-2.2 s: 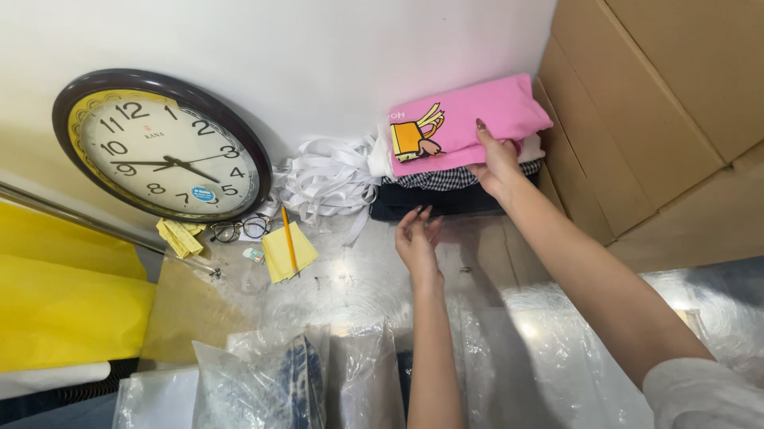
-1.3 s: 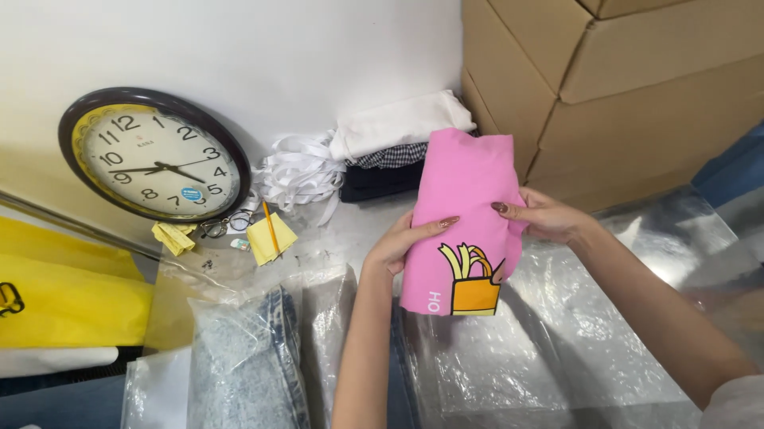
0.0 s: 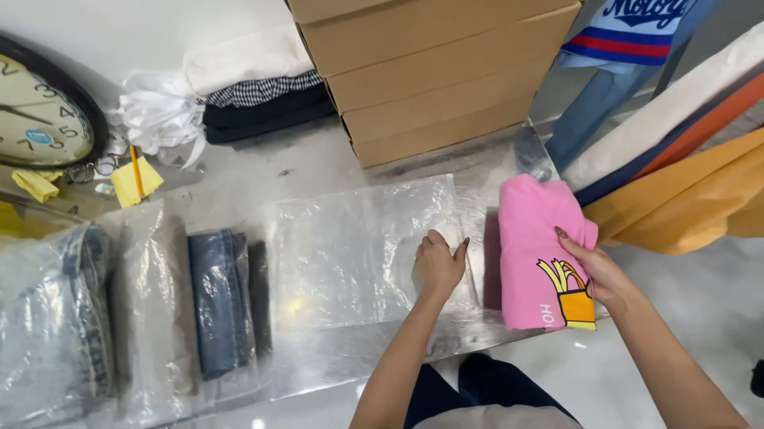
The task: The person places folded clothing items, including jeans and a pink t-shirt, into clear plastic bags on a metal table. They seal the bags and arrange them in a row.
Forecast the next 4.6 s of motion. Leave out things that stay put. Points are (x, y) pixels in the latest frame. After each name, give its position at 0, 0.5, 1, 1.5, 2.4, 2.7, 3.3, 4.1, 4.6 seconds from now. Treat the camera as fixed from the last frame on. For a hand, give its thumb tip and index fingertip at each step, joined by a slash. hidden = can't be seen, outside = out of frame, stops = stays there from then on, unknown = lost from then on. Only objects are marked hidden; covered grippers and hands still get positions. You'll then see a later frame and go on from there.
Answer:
folded pink t-shirt: (544, 253) (563, 248) (519, 253) (512, 310) (426, 274) (399, 261) (340, 261) (305, 233) (311, 227)
small clear plastic bag: (364, 253) (371, 255) (373, 264) (375, 256) (390, 269) (375, 267) (352, 269) (349, 270) (371, 261)
left hand: (464, 243)/(443, 244) (463, 248)/(454, 253) (462, 271)/(447, 259) (438, 260)/(433, 248) (410, 347)/(418, 357) (403, 345)/(409, 357) (370, 327)/(379, 337) (355, 341)/(360, 354) (311, 290)/(314, 288)
right hand: (557, 236)/(556, 237) (574, 228)/(572, 228) (528, 230)/(522, 231) (497, 306)/(492, 293) (415, 255)/(424, 245) (391, 243)/(405, 232) (350, 296)/(377, 247) (326, 262)/(333, 241) (476, 311)/(464, 317)

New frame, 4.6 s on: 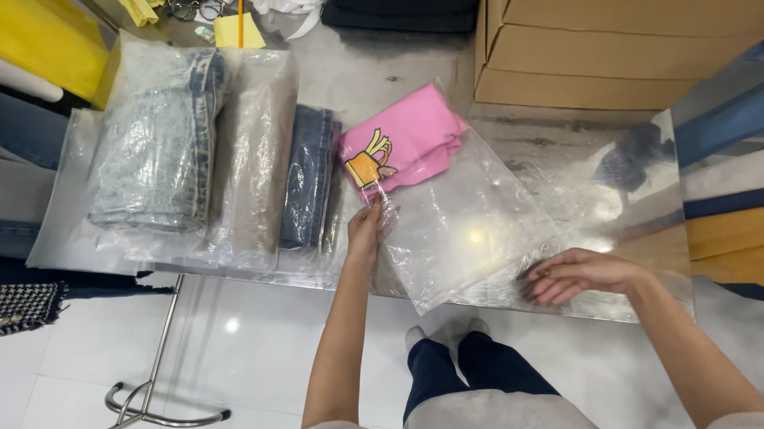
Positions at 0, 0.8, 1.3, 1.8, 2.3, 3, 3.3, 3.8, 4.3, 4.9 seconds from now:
folded pink t-shirt: (402, 141) (404, 167) (449, 174) (470, 126) (463, 188) (465, 206) (465, 214) (461, 227) (458, 239) (458, 248)
small clear plastic bag: (444, 197) (440, 222) (451, 198) (470, 148) (462, 180) (464, 197) (463, 203) (460, 211) (457, 224) (454, 230)
left hand: (380, 203)/(382, 203) (364, 223)/(366, 218) (365, 174)/(373, 174) (369, 125)/(379, 138) (399, 205)/(398, 227) (399, 171)/(398, 153) (413, 168)/(403, 161) (405, 171)/(400, 171) (409, 171)/(395, 162) (388, 184)/(387, 168)
right hand: (546, 275)/(527, 278) (476, 170)/(471, 175) (536, 126)/(532, 141) (571, 85)/(557, 102) (535, 192)/(539, 208) (457, 176)/(451, 167) (444, 183)/(439, 175) (443, 203)/(440, 195) (424, 212)/(420, 199) (441, 205)/(432, 199)

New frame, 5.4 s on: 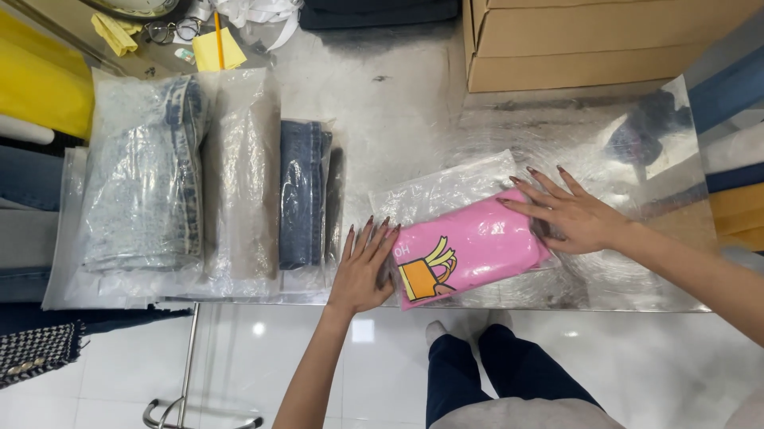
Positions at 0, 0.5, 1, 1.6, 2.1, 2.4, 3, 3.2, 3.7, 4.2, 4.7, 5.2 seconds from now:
folded pink t-shirt: (468, 245) (472, 250) (464, 214) (457, 198) (458, 192) (460, 185) (398, 84) (382, 86) (393, 95) (381, 58) (382, 65) (382, 65)
small clear plastic bag: (461, 230) (467, 235) (464, 214) (459, 197) (461, 191) (462, 184) (403, 84) (386, 85) (396, 93) (384, 56) (386, 64) (386, 64)
left hand: (390, 282)/(399, 231) (404, 299)/(410, 234) (406, 231)/(393, 217) (406, 192)/(380, 205) (399, 210)/(383, 224) (397, 201)/(383, 208) (328, 87)/(312, 86) (321, 88)/(300, 91) (334, 98)/(319, 103) (318, 24)/outside (16, 168)/outside (179, 262)/(155, 250)
right hand: (544, 243)/(505, 204) (550, 254)/(511, 204) (541, 225)/(531, 212) (519, 190)/(521, 210) (528, 181)/(551, 190) (517, 176)/(523, 170) (467, 98)/(466, 92) (442, 88)/(441, 85) (444, 85)/(453, 82) (407, 69)/(420, 29) (216, 102)/(185, 69) (113, 211)/(81, 217)

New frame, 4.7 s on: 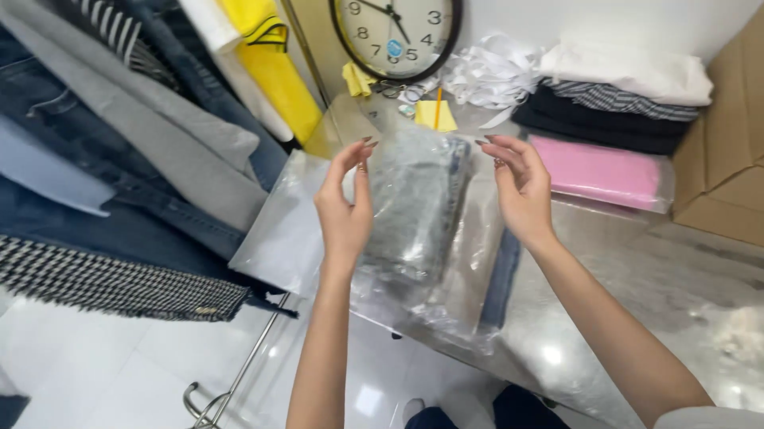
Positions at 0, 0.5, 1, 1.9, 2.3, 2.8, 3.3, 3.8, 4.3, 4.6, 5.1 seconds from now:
large clear plastic bag: (284, 226) (284, 226) (293, 220) (401, 236) (580, 329) (740, 386) (734, 365) (732, 349) (654, 326) (648, 322) (662, 325)
left hand: (360, 170)/(363, 141) (338, 273)/(319, 254) (317, 258)/(318, 246) (477, 314)/(498, 287) (582, 356)/(570, 308) (612, 331)/(606, 322) (734, 355)/(706, 350) (665, 274)/(654, 279) (649, 307)/(639, 259) (667, 334)/(665, 298) (668, 337)/(673, 300)
right hand: (500, 167)/(496, 138) (384, 221)/(364, 218) (390, 231)/(371, 228) (466, 246)/(488, 199) (633, 298)/(618, 283) outside outside/(756, 341) outside outside/(759, 351) outside outside

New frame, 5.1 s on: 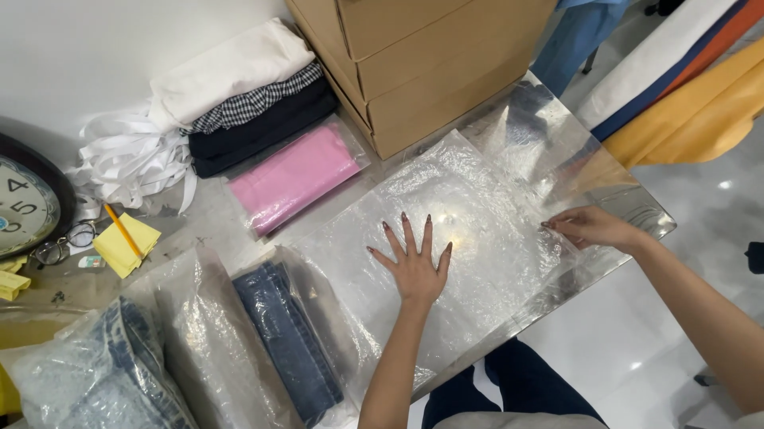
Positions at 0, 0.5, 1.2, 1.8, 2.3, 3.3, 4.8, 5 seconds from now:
large clear plastic bag: (436, 250) (447, 265) (425, 259) (422, 252) (430, 251) (445, 227) stops
folded white garment: (232, 73) (232, 73) (232, 73) (232, 73) (232, 73) (232, 73) (225, 56) (226, 79)
left hand: (450, 247)/(429, 217) (469, 249)/(448, 219) (473, 191)/(447, 167) (518, 170)/(495, 193) (476, 171)/(469, 192) (330, 172)/(354, 177) (238, 127)/(252, 125) (204, 120)/(228, 119)
right hand: (551, 223)/(545, 230) (471, 135)/(467, 123) (531, 199)/(531, 202) (519, 213)/(536, 202) (527, 191)/(549, 194) (419, 144)/(414, 160) (226, 55)/(248, 76) (250, 95)/(252, 94)

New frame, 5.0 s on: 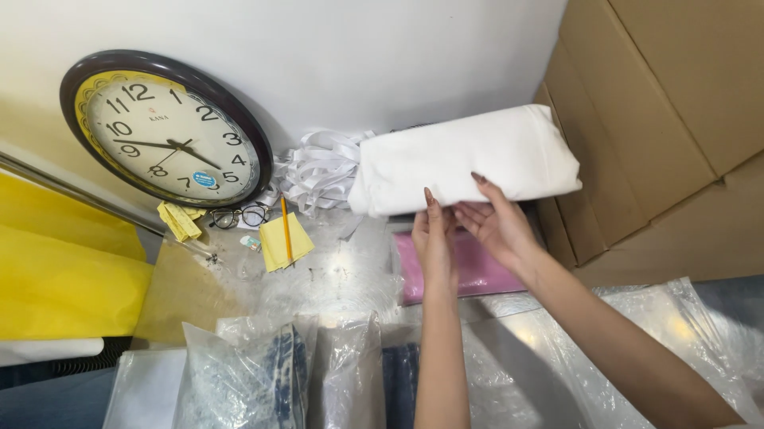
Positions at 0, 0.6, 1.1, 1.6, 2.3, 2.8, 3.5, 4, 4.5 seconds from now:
large clear plastic bag: (585, 363) (585, 363) (585, 363) (538, 395) (509, 390) (545, 394) outside outside outside
folded white garment: (466, 160) (519, 301) (672, 419) outside outside outside outside outside outside
left hand: (430, 191)/(440, 190) (461, 257)/(440, 250) (654, 363)/(595, 334) (715, 376)/(674, 380) (667, 382)/(644, 363) (713, 424)/(711, 427) outside outside outside
right hand: (478, 181)/(470, 174) (596, 244)/(543, 288) (659, 369)/(627, 362) outside outside outside outside outside outside/(623, 421)

